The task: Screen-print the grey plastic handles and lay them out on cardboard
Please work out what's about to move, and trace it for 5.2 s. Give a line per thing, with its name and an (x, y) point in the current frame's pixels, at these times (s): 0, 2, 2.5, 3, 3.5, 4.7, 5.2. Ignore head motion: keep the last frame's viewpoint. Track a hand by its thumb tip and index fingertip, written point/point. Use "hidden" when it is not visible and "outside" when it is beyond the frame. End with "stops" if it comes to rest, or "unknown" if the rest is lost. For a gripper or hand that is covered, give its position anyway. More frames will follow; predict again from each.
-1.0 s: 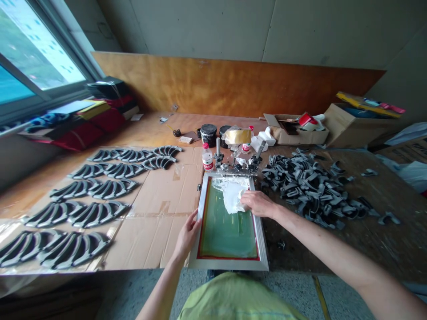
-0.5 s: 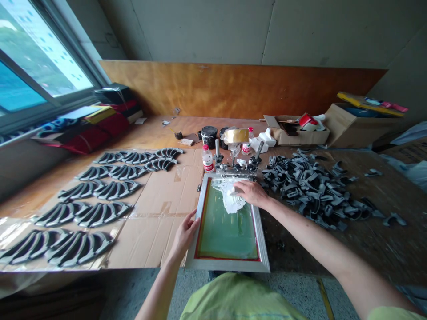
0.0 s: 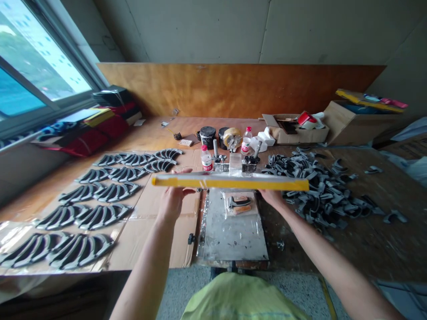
aluminium screen-printing frame with green mesh: (230, 181) (228, 202) (227, 222) (227, 221) (227, 221) (229, 162) (229, 162)
small ink-covered squeegee: (236, 162) (236, 162) (233, 180) (240, 196) (235, 181) hidden hidden
curved grey plastic handle: hidden hidden hidden hidden hidden (289, 216) (237, 203)
left hand: (178, 172)/(190, 174) (179, 189)/(191, 191) (199, 219)/(197, 212) (198, 219)/(198, 215) (198, 217)/(196, 212) (176, 227)/(177, 241) (180, 176)/(186, 181)

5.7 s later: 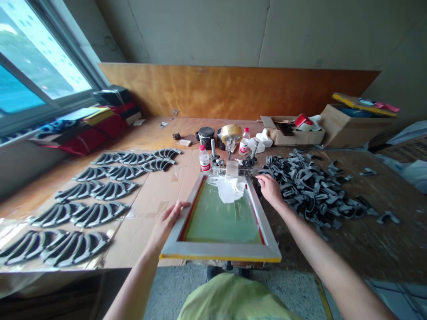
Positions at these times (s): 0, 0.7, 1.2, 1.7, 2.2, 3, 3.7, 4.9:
aluminium screen-printing frame with green mesh: (223, 213) (223, 218) (224, 206) (224, 188) (222, 162) (222, 162) (224, 219) (223, 219)
small ink-covered squeegee: (232, 170) (236, 200) (234, 194) (230, 167) (230, 167) (230, 167) (230, 167) (233, 181)
curved grey plastic handle: hidden hidden hidden hidden (218, 218) (166, 236) (164, 232) (164, 232)
left hand: (181, 202)/(189, 202) (195, 220)/(194, 215) unknown
right hand: (255, 182)/(249, 177) (244, 200)/(239, 204) (236, 197)/(231, 195) (254, 177)/(254, 179) (225, 220)/(224, 216) (254, 203)/(250, 197) (246, 179)/(241, 170) (233, 188)/(227, 180)

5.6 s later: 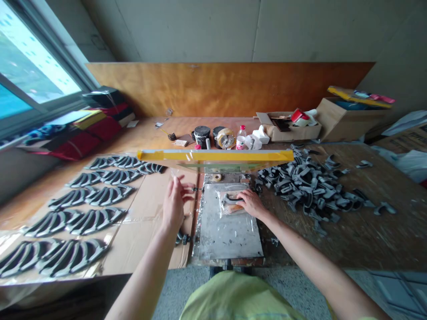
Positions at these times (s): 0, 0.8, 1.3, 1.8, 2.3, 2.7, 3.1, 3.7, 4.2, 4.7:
aluminium screen-printing frame with green mesh: (220, 163) (220, 163) (220, 163) (220, 213) (221, 220) (221, 220) (220, 222) (220, 162) stops
small ink-covered squeegee: hidden hidden hidden (230, 168) (229, 182) (230, 193) (229, 179) hidden hidden hidden
curved grey plastic handle: (234, 198) (153, 247) stops
curved grey plastic handle: hidden (296, 198) (229, 203) hidden hidden hidden hidden (233, 200) (186, 239) (144, 262)
left hand: (180, 180)/(189, 180) (156, 248)/(159, 258) (170, 175)/(175, 177) (173, 203)/(183, 203) (192, 221)/(192, 216) (193, 221)/(192, 217) (191, 220)/(190, 214) (166, 163)/(180, 167) (181, 237)/(188, 236) (147, 258)/(158, 263)
right hand: (236, 203)/(236, 201) (294, 205)/(290, 207) (228, 206)/(226, 203) (241, 194)/(238, 187) (232, 188)/(229, 189) (236, 197)/(231, 200) (230, 187)/(223, 174) (240, 202)/(239, 196) (246, 208)/(242, 208) (295, 202)/(293, 201)

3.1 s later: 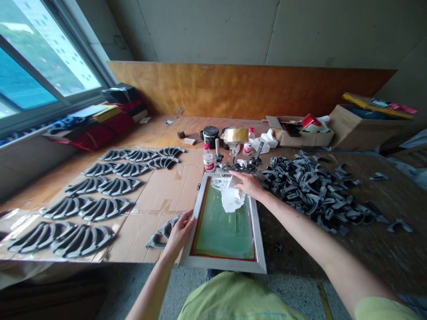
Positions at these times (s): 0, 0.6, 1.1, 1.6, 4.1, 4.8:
aluminium screen-printing frame with green mesh: (225, 221) (230, 162) stops
small ink-covered squeegee: (236, 180) hidden hidden hidden (237, 160) (237, 160)
curved grey plastic handle: (184, 220) (184, 220) (184, 220) (184, 220) (168, 172) (168, 174)
curved grey plastic handle: (173, 221) (173, 221) (173, 221) (173, 221) (162, 174) (162, 174)
curved grey plastic handle: (165, 231) (165, 231) (165, 231) (165, 231) (155, 173) (156, 174)
curved grey plastic handle: (155, 242) (155, 242) (155, 242) (155, 242) (149, 175) (150, 175)
curved grey plastic handle: hidden (238, 202) (189, 236) (148, 253) (143, 178) (143, 176)
curved grey plastic handle: hidden hidden hidden hidden (244, 201) (231, 204)
left hand: (196, 217)/(195, 211) (178, 159)/(190, 164) (185, 233)/(191, 233) (151, 250)/(161, 256) (165, 180)/(158, 176) (181, 177)/(182, 177)
right hand: (236, 188)/(230, 174) (244, 204)/(244, 198) (251, 210)/(247, 210) (302, 209)/(299, 208) (250, 201)/(254, 199) (233, 207)/(228, 201)

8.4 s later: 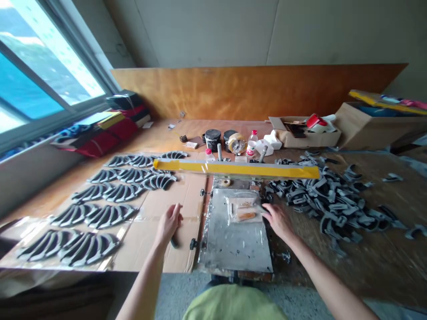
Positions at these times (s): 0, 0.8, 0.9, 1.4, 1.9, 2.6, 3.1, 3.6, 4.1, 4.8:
aluminium screen-printing frame with green mesh: (236, 170) (235, 213) (233, 229) (232, 229) (231, 230) (235, 182) (230, 170) (230, 170) (230, 170) (230, 220)
small ink-covered squeegee: (241, 160) (241, 160) (241, 160) (231, 202) (233, 214) (242, 166) stops
curved grey plastic handle: (261, 210) hidden hidden hidden hidden (243, 209) (223, 232) (160, 239) (163, 242) (163, 242)
curved grey plastic handle: hidden hidden hidden hidden hidden hidden hidden (301, 199) (238, 207) hidden
left hand: (181, 198)/(185, 201) (184, 198)/(195, 201) (194, 219)/(199, 214) (201, 225)/(200, 218) (201, 224)/(201, 219) (184, 174)/(193, 177) (220, 224)/(225, 232) (164, 238)/(160, 252) (182, 193)/(185, 201) (188, 201)/(195, 202)
right hand: (266, 212)/(264, 207) (253, 204)/(249, 198) (263, 189)/(261, 182) (245, 203)/(241, 206) (245, 212)/(239, 215) (257, 197)/(257, 197) (232, 231)/(230, 229) (300, 201)/(295, 200) (236, 210)/(232, 208) unknown

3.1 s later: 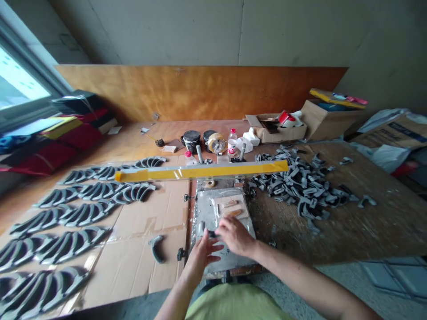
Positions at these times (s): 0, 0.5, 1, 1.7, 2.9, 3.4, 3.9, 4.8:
aluminium screen-printing frame with green mesh: (206, 172) (206, 172) (206, 172) (216, 221) (219, 229) (220, 229) (222, 179) (195, 169)
small ink-covered squeegee: (222, 160) (222, 160) (222, 160) (222, 160) (222, 205) (219, 190) (221, 167) hidden
curved grey plastic handle: (211, 234) (142, 257) (142, 260) stops
curved grey plastic handle: hidden (280, 189) (224, 206) hidden hidden hidden (230, 207) hidden
left hand: (207, 227)/(214, 234) (147, 254)/(144, 270) (162, 202)/(167, 209) (169, 209)/(178, 209) (188, 228)/(188, 223) (188, 227)/(187, 222) (161, 183)/(173, 187) unknown
right hand: (220, 231)/(218, 230) (280, 191)/(276, 191) (223, 209)/(218, 208) unknown

